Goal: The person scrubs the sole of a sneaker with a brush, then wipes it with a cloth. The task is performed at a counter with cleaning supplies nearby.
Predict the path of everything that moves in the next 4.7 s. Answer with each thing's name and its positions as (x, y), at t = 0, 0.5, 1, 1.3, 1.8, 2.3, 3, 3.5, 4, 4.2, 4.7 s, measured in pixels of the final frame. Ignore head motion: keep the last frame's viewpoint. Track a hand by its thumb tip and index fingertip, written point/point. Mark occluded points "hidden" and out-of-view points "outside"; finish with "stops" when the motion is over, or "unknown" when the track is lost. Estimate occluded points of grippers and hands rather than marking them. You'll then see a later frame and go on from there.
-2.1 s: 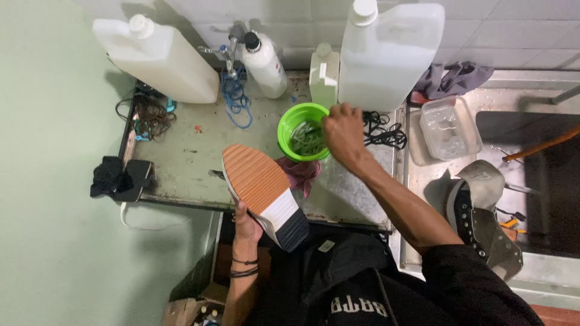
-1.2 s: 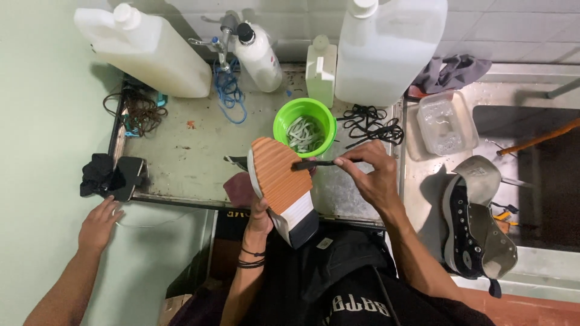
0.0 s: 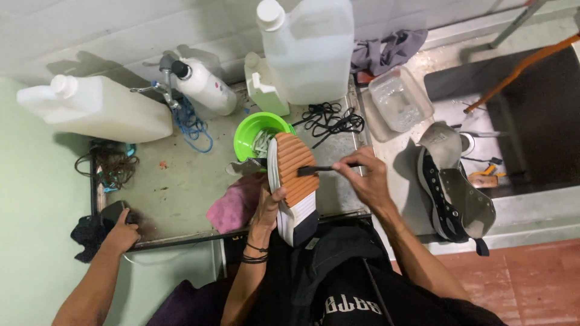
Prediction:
sneaker with orange, white and black sole: (294, 187) (292, 187) (271, 191) (239, 197) (245, 199) (284, 186) (292, 188) (297, 185) (292, 183) (292, 185) (295, 187)
small black brush: (324, 168) (341, 159) (339, 145) (279, 139) (285, 119) (301, 175) (325, 167) (310, 180) (309, 181) (329, 162) (333, 160)
left hand: (298, 181)/(292, 164) (292, 181)/(292, 166) (272, 192)/(267, 167) (242, 190)/(237, 200) (240, 194)/(231, 181) (286, 179)/(283, 163) (301, 189)/(288, 165) (303, 181)/(295, 165) (303, 184)/(288, 164) (305, 191)/(291, 170) (304, 196)/(291, 177)
right hand: (334, 165)/(340, 166) (353, 156)/(358, 158) (349, 143)/(355, 145) (289, 136)/(292, 138) (299, 117)/(305, 121) (306, 170)/(316, 167) (328, 162)/(340, 163) (315, 172)/(325, 172) (315, 173)/(325, 173) (336, 159)/(342, 163) (339, 156)/(348, 157)

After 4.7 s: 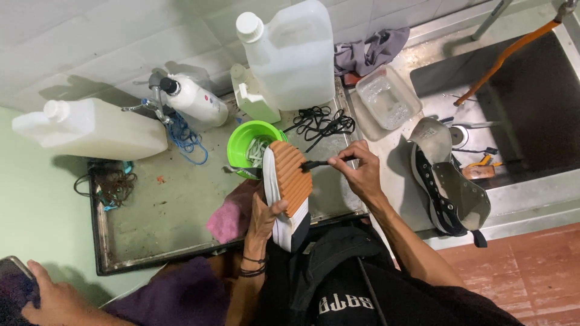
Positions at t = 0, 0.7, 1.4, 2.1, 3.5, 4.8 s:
small black brush: (324, 163) (311, 179) stops
left hand: (297, 201)/(284, 183) (302, 202)/(288, 179) (302, 196)/(294, 183) (309, 200)/(297, 193) (299, 205)/(287, 185) (303, 200)/(295, 185)
right hand: (329, 158)/(338, 159) (315, 173)/(326, 171) (317, 175)/(328, 173) (316, 177)/(326, 174) stops

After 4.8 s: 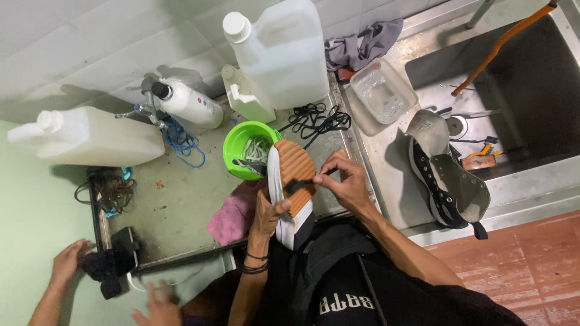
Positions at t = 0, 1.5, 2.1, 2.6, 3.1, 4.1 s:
sneaker with orange, white and black sole: (292, 192) (279, 195) (274, 198) (269, 203) (269, 203) (259, 205)
small black brush: (308, 182) (293, 187) (285, 186) (290, 183) (299, 174) (287, 178)
left hand: (299, 200)/(292, 184) (288, 203)/(277, 179) (284, 203)/(270, 177) (276, 198)/(273, 184) (278, 204)/(267, 192) (264, 202)/(258, 200)
right hand: (313, 178)/(322, 176) (300, 180)/(309, 178) (290, 180)/(300, 176) (297, 178)/(305, 175) (305, 170)/(314, 173) (294, 176)/(297, 183)

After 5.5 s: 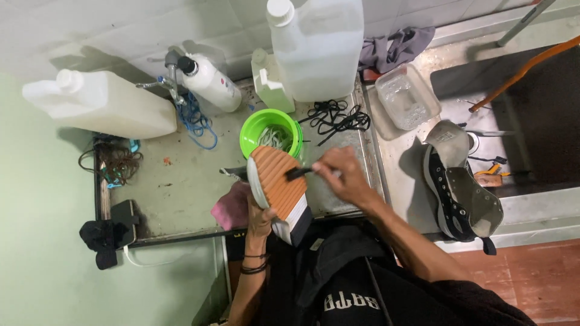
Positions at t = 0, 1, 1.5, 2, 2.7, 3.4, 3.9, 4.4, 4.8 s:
sneaker with orange, white and black sole: (279, 192) (274, 201) (273, 199) (275, 199) (275, 199) (271, 197) (276, 200) (238, 212) (235, 220)
small black brush: (307, 170) (320, 159) (305, 170) (296, 189) (331, 157) (305, 170) (300, 178) (277, 137) (274, 132)
left hand: (293, 203)/(276, 188) (248, 214)/(260, 189) (282, 194)/(273, 189) (290, 217)/(276, 188) (272, 205)/(276, 182) (269, 206)/(257, 175) (289, 218)/(275, 198) (242, 224)/(235, 199) (243, 226)/(228, 201)
right hand: (314, 164)/(319, 175) (326, 155)/(331, 167) (311, 165)/(317, 175) (299, 182)/(308, 190) (336, 153)/(339, 164) (312, 168)/(316, 173) (303, 173)/(311, 180) (288, 136)/(287, 136) (285, 126)/(285, 129)

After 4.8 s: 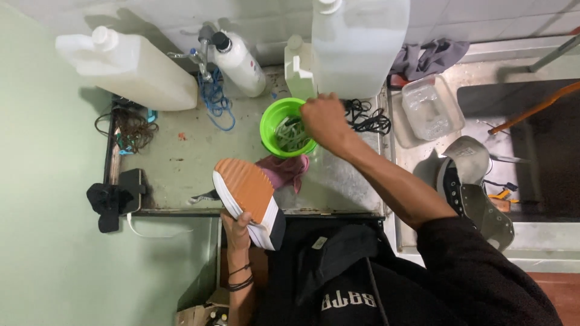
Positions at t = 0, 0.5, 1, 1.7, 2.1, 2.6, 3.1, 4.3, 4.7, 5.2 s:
sneaker with orange, white and black sole: (248, 201) (268, 191) (294, 184) (297, 182) (300, 178) (298, 175) (294, 178) (291, 186) (267, 188) (257, 195)
small black brush: (297, 120) (361, 157) (305, 174) (310, 172) (316, 163) (314, 169) (316, 166) (322, 153) (310, 128) (295, 124)
left hand: (256, 207)/(243, 182) (272, 207)/(258, 173) (310, 199)/(296, 168) (309, 199)/(296, 180) (311, 195)/(292, 179) (313, 187)/(295, 180) (306, 195)/(289, 181) (299, 204)/(289, 184) (279, 202)/(260, 179) (262, 205)/(253, 198)
right hand: (309, 116)/(309, 119) (367, 159)/(368, 157) (311, 169)/(317, 172) (317, 167)/(322, 170) (322, 161)/(325, 162) (321, 165)/(322, 168) (324, 161)/(327, 164) (329, 149)/(334, 151) (318, 124)/(325, 129) (302, 123)/(305, 121)

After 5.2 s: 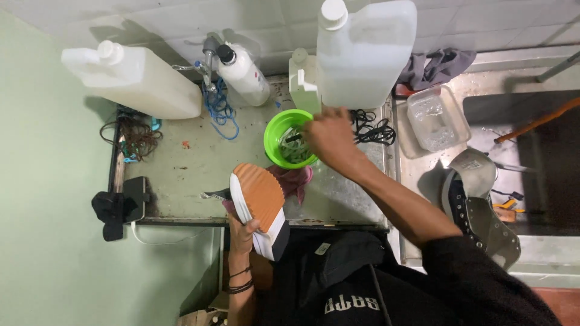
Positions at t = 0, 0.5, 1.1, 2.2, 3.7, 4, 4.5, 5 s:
sneaker with orange, white and black sole: (259, 207) (288, 201) (286, 204) (291, 201) (288, 200) (285, 206) (290, 205) (290, 209)
small black brush: (298, 137) (310, 174) (323, 166) (313, 176) (300, 193) (327, 166) (304, 189) (317, 174)
left hand: (265, 218)/(256, 211) (293, 211)/(279, 188) (292, 223)/(281, 194) (307, 212)/(294, 201) (300, 219)/(285, 212) (287, 230)/(282, 195) (301, 225)/(290, 197) (296, 224)/(291, 197)
right hand: (305, 135)/(309, 133) (313, 170)/(319, 170) (328, 163)/(335, 166) (320, 175)/(325, 176) (304, 189)/(311, 190) (334, 164)/(340, 166) (310, 186)/(316, 187) (324, 171)/(329, 172)

